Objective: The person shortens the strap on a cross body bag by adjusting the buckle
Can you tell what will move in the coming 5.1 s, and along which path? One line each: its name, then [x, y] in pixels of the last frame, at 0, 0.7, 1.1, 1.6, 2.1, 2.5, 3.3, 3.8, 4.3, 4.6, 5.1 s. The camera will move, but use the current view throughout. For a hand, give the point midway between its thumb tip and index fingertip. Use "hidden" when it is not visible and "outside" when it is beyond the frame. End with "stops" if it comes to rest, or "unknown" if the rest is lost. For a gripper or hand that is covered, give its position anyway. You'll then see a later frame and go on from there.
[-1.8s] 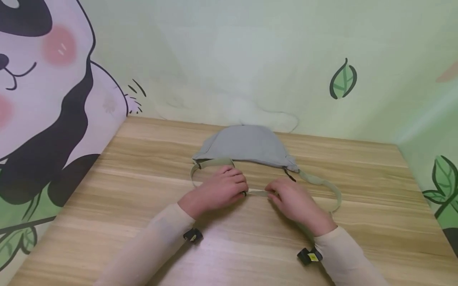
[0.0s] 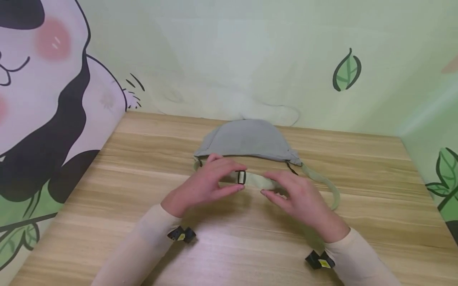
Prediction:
left hand: [241, 176] [243, 181] [245, 182] [244, 181] [246, 182] [242, 180] [243, 185] [244, 187] [246, 189] [240, 186] [241, 189]
right hand: [256, 181] [255, 183] [252, 185] [254, 182] [251, 183] [254, 184] [256, 186] [255, 188] [252, 187] [257, 189] [257, 193]

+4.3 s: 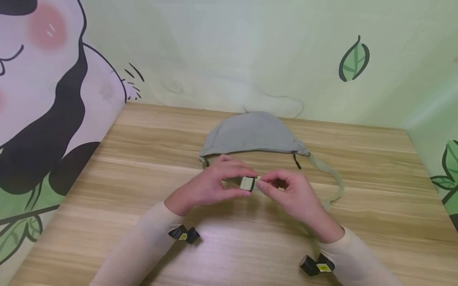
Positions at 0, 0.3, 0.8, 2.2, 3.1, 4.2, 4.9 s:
right hand: [254, 181] [260, 183] [259, 187] [261, 190] [260, 191] [258, 191] [255, 193]

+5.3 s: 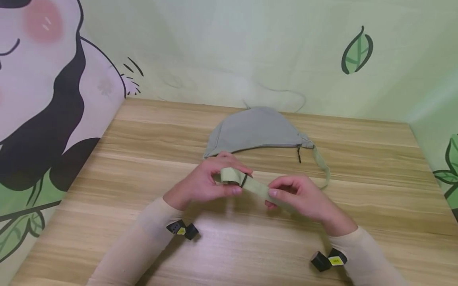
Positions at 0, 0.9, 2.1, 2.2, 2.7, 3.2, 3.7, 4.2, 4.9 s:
left hand: [242, 180] [246, 185] [245, 183] [244, 183] [244, 185] [250, 187] [249, 185] [245, 181] [247, 180]

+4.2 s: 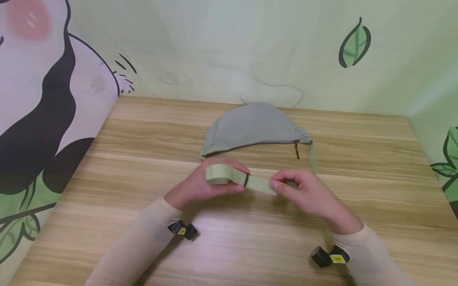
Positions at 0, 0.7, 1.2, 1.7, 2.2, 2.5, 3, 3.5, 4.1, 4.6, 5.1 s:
left hand: [242, 179] [244, 178] [248, 179] [246, 177] [245, 180] [243, 179] [237, 179] [235, 177] [222, 172] [243, 180] [248, 185]
right hand: [264, 184] [261, 180] [253, 178] [251, 178] [247, 179] [250, 178] [254, 183] [255, 183] [263, 178] [258, 178] [258, 180]

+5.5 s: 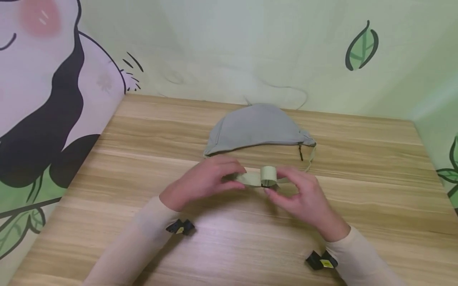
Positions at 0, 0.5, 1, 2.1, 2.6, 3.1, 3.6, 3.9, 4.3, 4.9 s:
left hand: [241, 180] [222, 174] [212, 172] [255, 182] [248, 181] [244, 179] [244, 180] [244, 180] [245, 180] [248, 182]

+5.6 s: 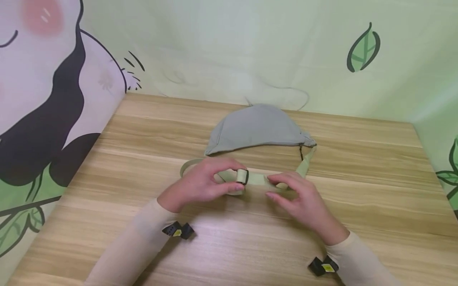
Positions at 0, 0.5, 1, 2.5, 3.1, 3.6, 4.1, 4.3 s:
left hand: [242, 179] [240, 181] [243, 180] [249, 187] [248, 187] [251, 188] [249, 187] [247, 186]

